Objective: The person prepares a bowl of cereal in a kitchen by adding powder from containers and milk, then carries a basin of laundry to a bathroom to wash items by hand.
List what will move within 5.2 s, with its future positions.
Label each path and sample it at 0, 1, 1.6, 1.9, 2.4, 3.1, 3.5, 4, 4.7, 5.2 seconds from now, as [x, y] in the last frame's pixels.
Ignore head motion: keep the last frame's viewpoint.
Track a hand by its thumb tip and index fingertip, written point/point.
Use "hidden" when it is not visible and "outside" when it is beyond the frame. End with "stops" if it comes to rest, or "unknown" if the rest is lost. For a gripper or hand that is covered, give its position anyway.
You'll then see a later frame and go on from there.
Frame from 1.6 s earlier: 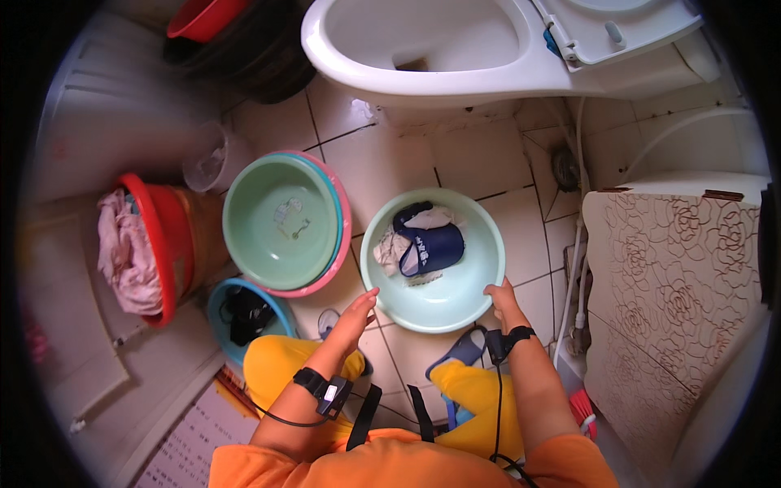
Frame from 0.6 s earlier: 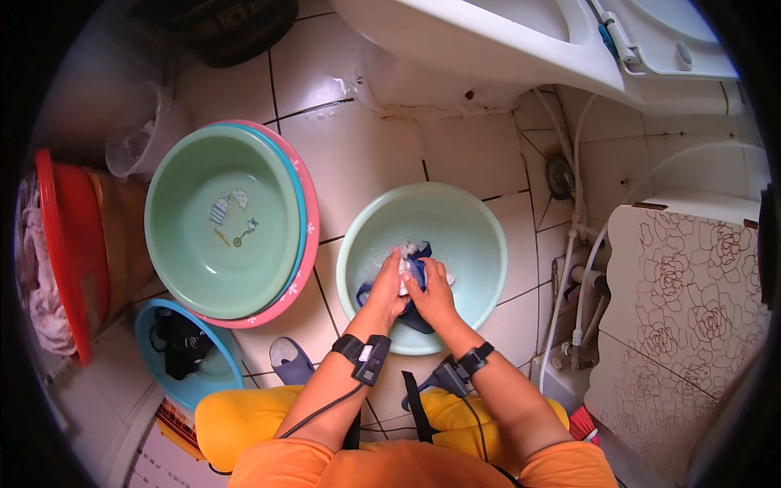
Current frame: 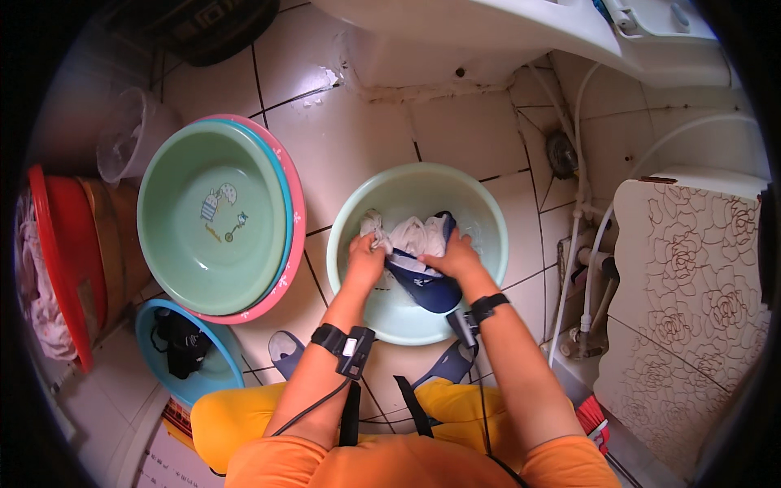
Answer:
navy blue visor cap: [427, 279] [427, 282] [413, 271] [406, 279] [417, 278] [405, 278] [416, 273] [421, 268] [448, 229] [448, 229]
white patterned cloth: [409, 237] [416, 224] [403, 239] [414, 233] [420, 270] [393, 230] [409, 242] [415, 232] [420, 249] [413, 232]
left hand: [381, 245]/[370, 233] [394, 235]/[377, 215] [383, 245]/[371, 227] [392, 233]/[395, 226] [393, 232]/[406, 240] [370, 235]/[375, 243] [391, 240]/[405, 234] [407, 223]/[421, 224] [405, 266]/[378, 252] [396, 257]/[393, 241]
right hand: [425, 258]/[453, 223] [444, 233]/[466, 223] [412, 251]/[413, 224] [412, 262]/[427, 231] [419, 251]/[432, 235] [394, 266]/[399, 245] [421, 252]/[429, 227] [423, 237]/[430, 235] [424, 286]/[440, 242] [413, 266]/[423, 243]

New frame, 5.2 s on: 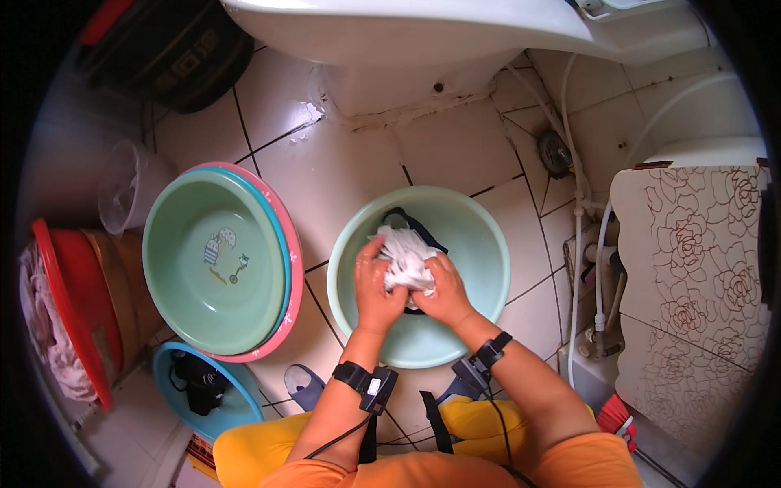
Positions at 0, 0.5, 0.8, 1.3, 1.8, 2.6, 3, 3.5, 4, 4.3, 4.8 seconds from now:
navy blue visor cap: [415, 234] [420, 265] [421, 276] [430, 235] stops
white patterned cloth: [406, 259] [409, 254] [404, 246] [416, 281] [423, 256] [415, 258] [416, 259] [418, 257] [439, 300] [437, 298] [455, 304]
left hand: [398, 283]/[392, 269] [396, 275]/[393, 256] [406, 261]/[389, 238] [414, 310]/[416, 279] [419, 281]/[412, 248] [408, 272]/[409, 246] [405, 284]/[412, 251] [412, 262]/[399, 232] [438, 304]/[441, 286] [428, 303]/[426, 280] [446, 321]/[447, 282]
right hand: [415, 290]/[423, 267] [416, 277]/[413, 258] [414, 267]/[416, 244] [429, 297]/[420, 271] [433, 278]/[436, 254] [427, 269]/[423, 250] [430, 282]/[424, 251] [430, 264]/[439, 250] [446, 317]/[441, 282] [482, 323]/[484, 264] [476, 283]/[471, 278]

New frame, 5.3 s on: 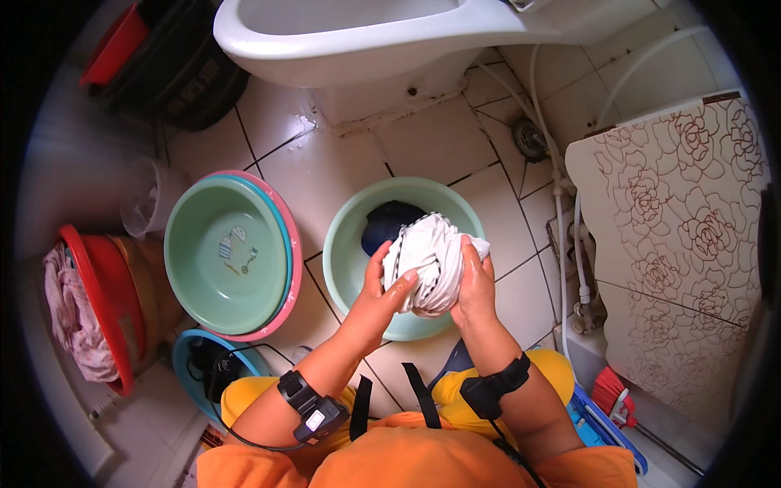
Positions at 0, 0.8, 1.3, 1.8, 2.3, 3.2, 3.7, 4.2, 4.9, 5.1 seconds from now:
navy blue visor cap: [390, 226] [390, 226] [390, 226] [390, 226] [390, 226] [390, 226] [392, 230] [428, 232] [403, 245] [403, 250]
white patterned cloth: [431, 262] [415, 257] [425, 266] [401, 282] [408, 292] [390, 299] [372, 300] [365, 282] [379, 303] [376, 307]
left hand: [412, 274]/[394, 250] [421, 259]/[403, 235] [414, 253]/[404, 247] [389, 248]/[409, 249] [403, 268]/[416, 266] [369, 274]/[393, 267] [349, 268]/[375, 263] [349, 257]/[372, 252] [372, 271]/[376, 258] [398, 287]/[378, 257]
right hand: [466, 238]/[457, 237] [440, 252]/[435, 241] [433, 270]/[432, 248] [392, 303]/[403, 267] [409, 305]/[409, 284] [416, 285]/[419, 243] [373, 281]/[386, 247] [437, 254]/[435, 244] [402, 298]/[391, 262] [403, 299]/[385, 266]

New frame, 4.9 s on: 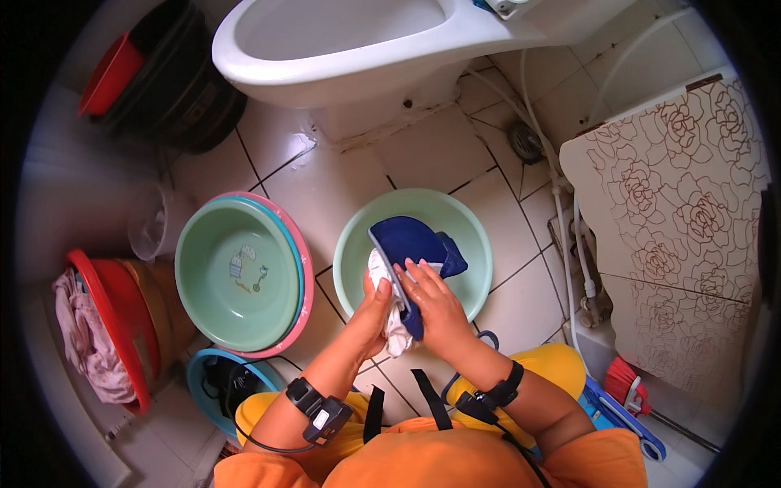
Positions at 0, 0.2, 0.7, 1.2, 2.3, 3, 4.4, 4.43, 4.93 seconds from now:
pale green plastic basin: [412, 265] [412, 265] [412, 265] [412, 265] [412, 265] [422, 262] [306, 267] [298, 274] [236, 361]
navy blue visor cap: [412, 254] [415, 258] [410, 258] [394, 254] [376, 272] [339, 285] [145, 435] [144, 441] [162, 487]
white patterned cloth: [390, 311] [389, 316] [413, 305] [422, 299] [420, 322] [440, 322] [296, 380] [286, 385] [229, 457]
left hand: [382, 280]/[385, 268] [409, 295]/[387, 267] [393, 307]/[376, 261] [401, 305]/[392, 269] [404, 301]/[429, 299] [424, 299]/[447, 297] [264, 374]/[282, 352] [254, 382]/[270, 357] [217, 469]/[210, 444]
right hand: [413, 305]/[401, 271] [414, 306]/[395, 275] [467, 240]/[473, 220] [441, 256]/[435, 247] [450, 266]/[439, 258] [487, 268]/[488, 254] [398, 275]/[388, 254] [386, 279]/[375, 259] [261, 364]/[242, 331]

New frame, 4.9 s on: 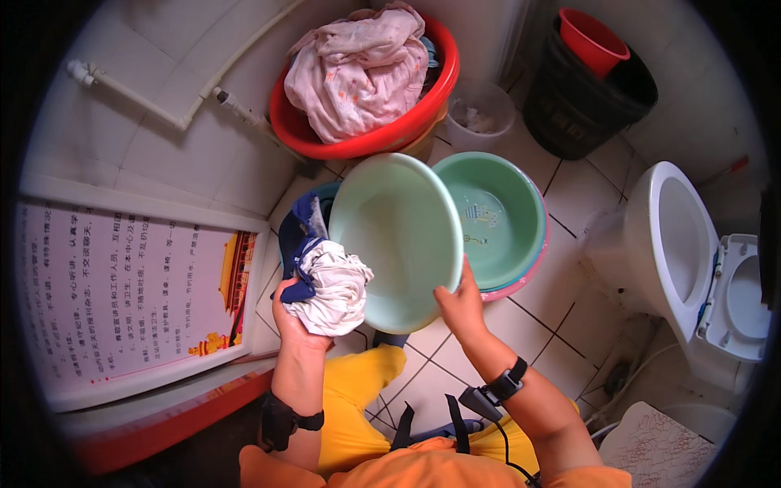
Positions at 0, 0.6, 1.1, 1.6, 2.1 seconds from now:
pale green plastic basin: [395, 243] [335, 233] [315, 220] [310, 219] [320, 227]
navy blue visor cap: [301, 240] [269, 239] [247, 249] [233, 259] [248, 248]
white patterned cloth: [330, 287] [301, 278] [284, 279] [276, 286] [288, 285]
left hand: [301, 275]/[326, 257] [285, 263]/[299, 249] [260, 262]/[270, 250] [247, 271]/[256, 258] [262, 268]/[270, 257]
right hand: [444, 287]/[460, 257] [368, 267]/[384, 223] [362, 247]/[345, 208] [360, 240]/[334, 206] [380, 259]/[379, 212]

